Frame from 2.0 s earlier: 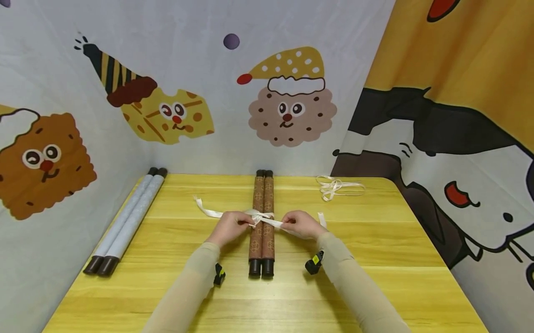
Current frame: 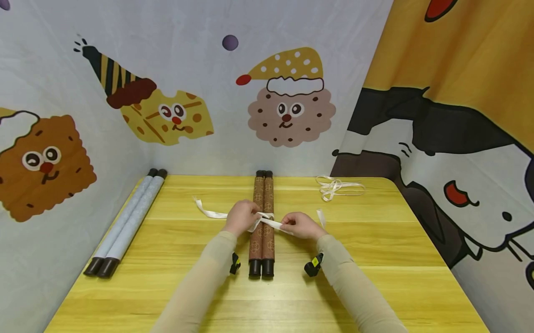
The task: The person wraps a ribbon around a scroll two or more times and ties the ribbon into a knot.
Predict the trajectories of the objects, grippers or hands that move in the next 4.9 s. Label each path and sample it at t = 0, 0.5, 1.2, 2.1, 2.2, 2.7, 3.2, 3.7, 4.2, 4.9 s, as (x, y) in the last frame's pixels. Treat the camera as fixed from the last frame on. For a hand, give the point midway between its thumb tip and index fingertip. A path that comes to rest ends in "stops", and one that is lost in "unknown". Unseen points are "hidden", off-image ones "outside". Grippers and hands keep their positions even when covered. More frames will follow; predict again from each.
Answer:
right hand: (282, 229) (283, 230) (276, 222) (270, 217) (269, 216) (268, 219) (270, 218) (271, 218) (271, 216) (266, 213)

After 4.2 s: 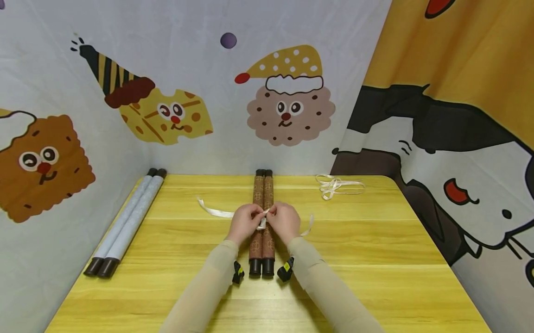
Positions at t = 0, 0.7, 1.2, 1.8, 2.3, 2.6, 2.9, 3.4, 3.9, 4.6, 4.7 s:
left hand: (266, 215) (260, 213) (262, 215) (261, 214) (257, 209) (258, 209) (257, 210) (251, 211) (241, 211) (228, 210) (227, 210)
right hand: (271, 215) (266, 212) (265, 213) (266, 214) (269, 215) (260, 228) (260, 229) (276, 227) (285, 228) (291, 225) (291, 226)

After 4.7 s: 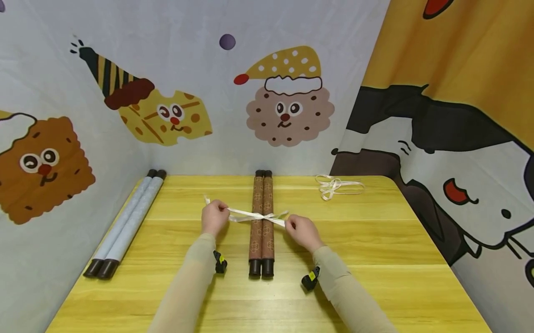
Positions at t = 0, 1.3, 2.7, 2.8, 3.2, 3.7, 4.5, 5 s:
brown patterned scroll: (262, 226) (262, 226) (263, 225) (263, 225) (263, 226) (258, 225) (208, 217) (176, 218)
cream ribbon: (263, 217) (263, 218) (267, 219) (267, 219) (268, 219) (264, 218) (213, 215) (180, 215)
left hand: (227, 210) (226, 213) (268, 221) (269, 222) (271, 224) (267, 224) (211, 220) (180, 223)
right hand: (290, 227) (292, 229) (298, 218) (298, 218) (298, 218) (305, 217) (330, 208) (346, 205)

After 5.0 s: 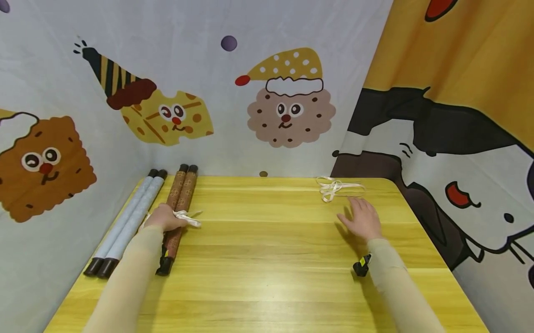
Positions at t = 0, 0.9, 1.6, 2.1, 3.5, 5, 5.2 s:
brown patterned scroll: (176, 218) (166, 220) stops
cream ribbon: (180, 216) (170, 216) (171, 217) (164, 216) stops
cream ribbon: (335, 188) (335, 188) (335, 188) (334, 187) (331, 185) (316, 200) (312, 204)
left hand: (180, 223) (170, 226) (169, 218) (178, 213) (246, 212) (273, 215) (265, 214)
right hand: (346, 207) (350, 196) (347, 200) (345, 202) (326, 197) (281, 220) (285, 222)

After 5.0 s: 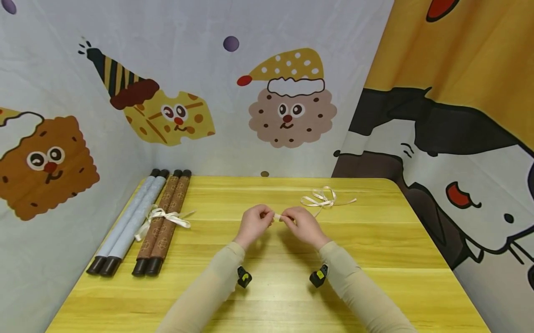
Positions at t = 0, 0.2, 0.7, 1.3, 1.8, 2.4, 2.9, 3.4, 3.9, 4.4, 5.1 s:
cream ribbon: (318, 201) (313, 204) (288, 214) (284, 208) (285, 208) (276, 220) stops
left hand: (274, 216) (267, 214) (241, 208) (214, 205) (206, 206) (202, 217) (199, 210) (164, 197) (133, 207) (127, 225) (132, 240)
right hand: (283, 220) (286, 222) (306, 220) (332, 212) (347, 211) (337, 221) (332, 222) stops

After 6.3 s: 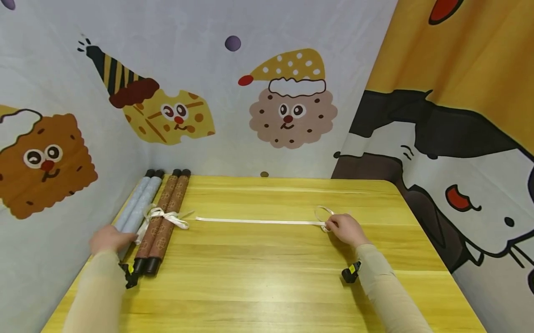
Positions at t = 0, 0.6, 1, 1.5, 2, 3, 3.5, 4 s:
pale blue scroll: (129, 219) (128, 211) (154, 201) (196, 201) (223, 205) (233, 217) (246, 218) (254, 220)
left hand: (126, 240) (125, 232) (152, 222) (192, 221) (218, 224) (228, 234) (248, 236) (259, 235)

